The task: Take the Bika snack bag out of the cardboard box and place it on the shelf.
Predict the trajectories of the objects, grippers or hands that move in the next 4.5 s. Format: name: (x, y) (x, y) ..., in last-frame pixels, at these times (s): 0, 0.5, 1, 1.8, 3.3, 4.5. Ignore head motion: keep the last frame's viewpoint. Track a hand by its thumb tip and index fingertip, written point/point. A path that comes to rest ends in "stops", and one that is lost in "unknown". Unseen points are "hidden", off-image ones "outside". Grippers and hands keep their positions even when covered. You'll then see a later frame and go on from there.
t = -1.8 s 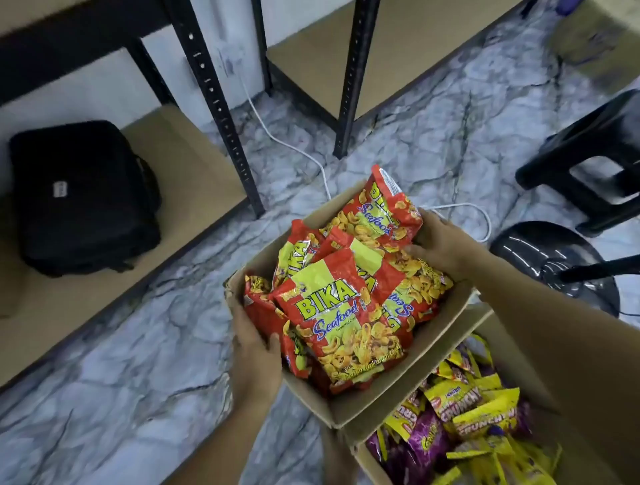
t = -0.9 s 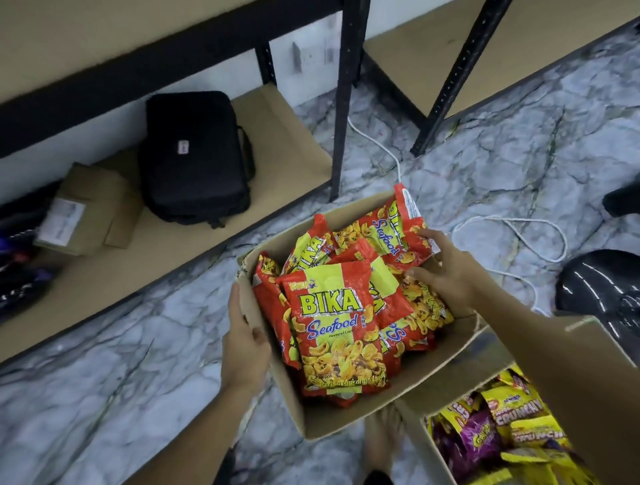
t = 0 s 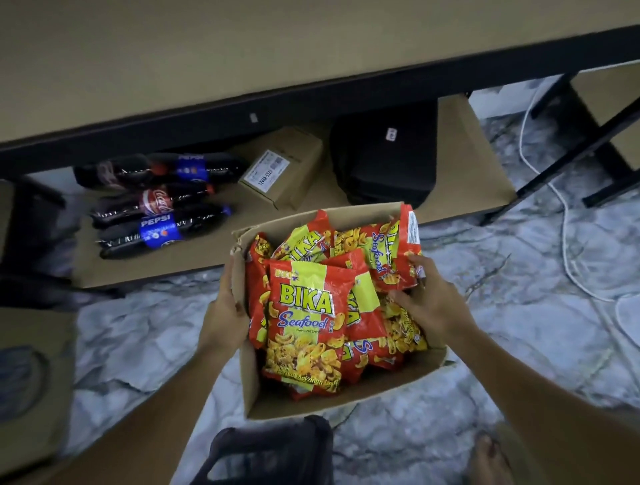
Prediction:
cardboard box of Bika snacks: (338, 310) (321, 308) stops
red Bika Seafood snack bag: (305, 323) (287, 327) (288, 329) (272, 316) hidden hidden
red Bika Seafood snack bag: (381, 247) (368, 254) (367, 260) (364, 230) hidden hidden
left hand: (245, 305)/(227, 254) (246, 290)/(233, 253) (289, 280)/(290, 261) (272, 273)/(272, 274) unknown
right hand: (391, 293)/(410, 259) (377, 270)/(409, 256) (400, 275)/(402, 286) (436, 221)/(429, 228) unknown

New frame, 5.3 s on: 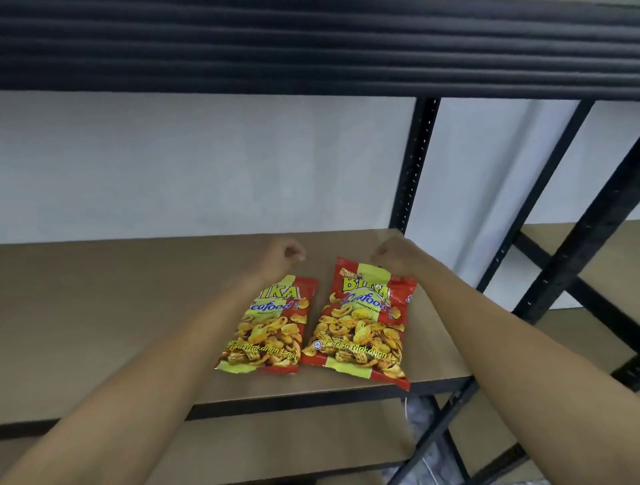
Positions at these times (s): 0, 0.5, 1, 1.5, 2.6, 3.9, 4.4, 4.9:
red Bika Seafood snack bag: (270, 325) (277, 321) (277, 321) (277, 321) (277, 321) (277, 321) (277, 321) (258, 320)
red Bika Seafood snack bag: (362, 322) (374, 321) (374, 316) (358, 317) (368, 243) (366, 209) stops
left hand: (302, 259)/(306, 259) (381, 317)/(370, 285) (380, 315)/(370, 286) (340, 262)/(333, 266) (331, 192)/(330, 188) (357, 232)/(343, 185) (328, 226)/(319, 194) (255, 276)/(250, 262)
right hand: (371, 256)/(381, 269) (368, 247)/(363, 252) (368, 248)/(374, 257) (401, 267)/(403, 267) (409, 188)/(408, 188) (372, 204)/(393, 190) (365, 216)/(380, 186) (300, 286)/(316, 267)

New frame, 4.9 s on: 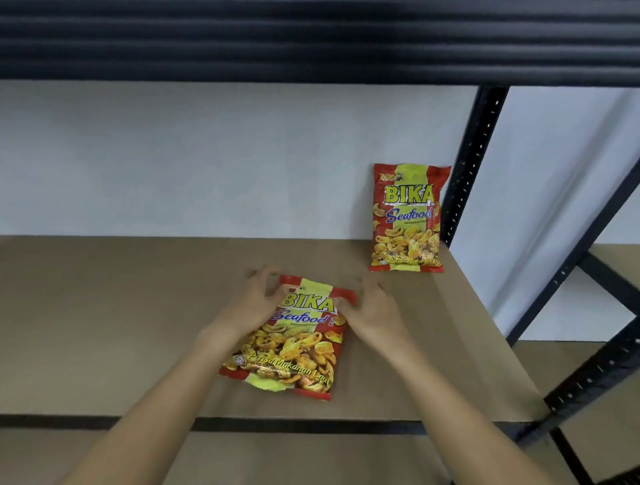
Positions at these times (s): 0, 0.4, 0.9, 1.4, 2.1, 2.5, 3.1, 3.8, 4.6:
red Bika Seafood snack bag: (292, 337) (283, 338) (286, 299) (334, 237) (336, 214) stops
left hand: (288, 284)/(283, 268) (269, 301)/(268, 299) (282, 280)/(265, 250) (337, 290)/(308, 223) (330, 258)/(314, 208) (330, 258)/(314, 209) (328, 257)/(315, 209) (285, 278)/(278, 254) outside/(104, 479)
right hand: (335, 298)/(352, 278) (326, 296)/(333, 295) (330, 270)/(348, 237) (368, 217)/(377, 193) (384, 245)/(395, 209) (394, 252)/(391, 215) (397, 251)/(393, 214) (341, 272)/(341, 244) outside

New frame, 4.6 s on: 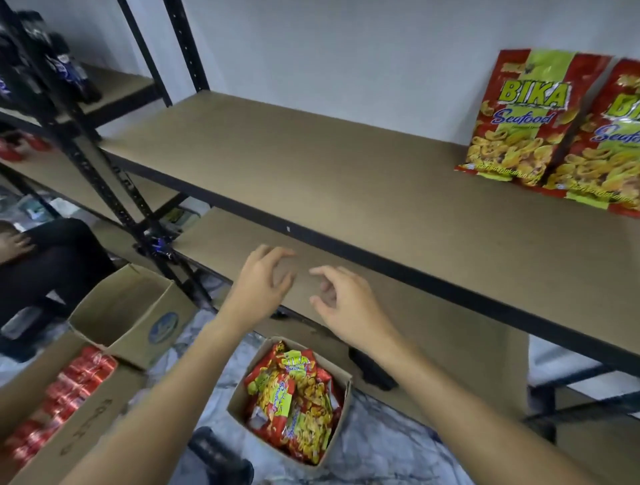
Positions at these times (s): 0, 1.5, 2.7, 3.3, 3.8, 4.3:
red Bika Seafood snack bag: (277, 398) (277, 401) (251, 385) (218, 348) (193, 275) (360, 178)
red Bika Seafood snack bag: (310, 430) (305, 431) (314, 389) (300, 337) (327, 267) (533, 203)
left hand: (291, 273)/(295, 256) (273, 396)/(288, 374) (251, 371)/(252, 352) (233, 332)/(236, 296) (249, 236)/(254, 195) (362, 158)/(367, 105)
right hand: (311, 294)/(308, 267) (301, 427)/(307, 397) (317, 394)/(321, 360) (321, 353)/(326, 307) (359, 288)/(381, 231) (543, 220)/(639, 164)

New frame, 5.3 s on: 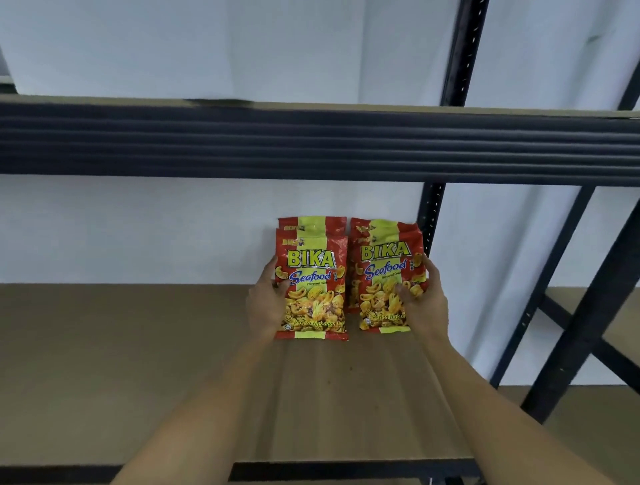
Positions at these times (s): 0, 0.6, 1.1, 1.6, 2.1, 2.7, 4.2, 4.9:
red Bika Seafood snack bag: (312, 284) (319, 286) (314, 279) (314, 280) (313, 277) (314, 280) (297, 292) (297, 292)
red Bika Seafood snack bag: (388, 280) (383, 282) (382, 279) (384, 279) (384, 277) (386, 278) (291, 362) (291, 362)
left hand: (285, 279)/(274, 254) (329, 319)/(306, 268) (328, 311)/(303, 267) (335, 316)/(323, 267) (335, 313)/(321, 266) (333, 312)/(319, 266) outside outside
right hand: (398, 286)/(420, 256) (391, 292)/(413, 267) (394, 293)/(413, 267) (368, 313)/(375, 276) (367, 312)/(374, 272) (369, 308)/(375, 271) outside outside

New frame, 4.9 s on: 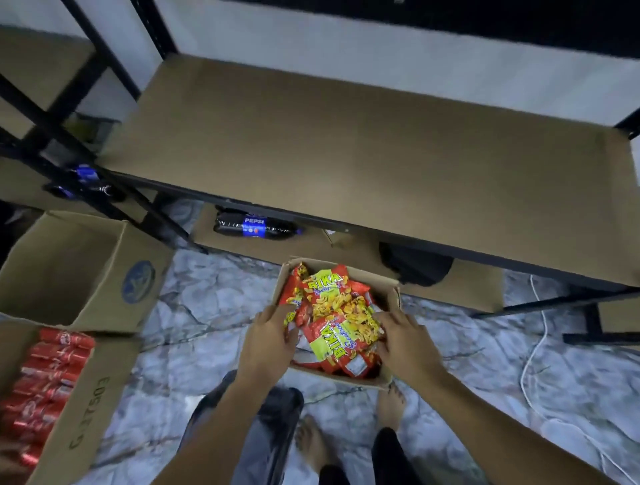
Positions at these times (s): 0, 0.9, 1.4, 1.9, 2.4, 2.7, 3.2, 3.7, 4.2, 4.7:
red Bika Seafood snack bag: (328, 290) (329, 291) (327, 295) (322, 300) (304, 312) (288, 325) (260, 329) hidden hidden outside
red Bika Seafood snack bag: (345, 333) (339, 338) (348, 341) (355, 338) (364, 324) (372, 318) (420, 301) hidden hidden hidden
left hand: (293, 326)/(295, 305) (312, 284)/(316, 274) (305, 293)/(308, 283) (300, 295)/(304, 286) (288, 312)/(289, 305) (274, 317)/(269, 301) (238, 278)/(234, 253) unknown
right hand: (377, 338)/(373, 311) (345, 323)/(336, 304) (356, 327)/(345, 316) (366, 332)/(349, 314) (380, 329)/(379, 295) (387, 331)/(399, 287) (458, 338)/(500, 262) unknown

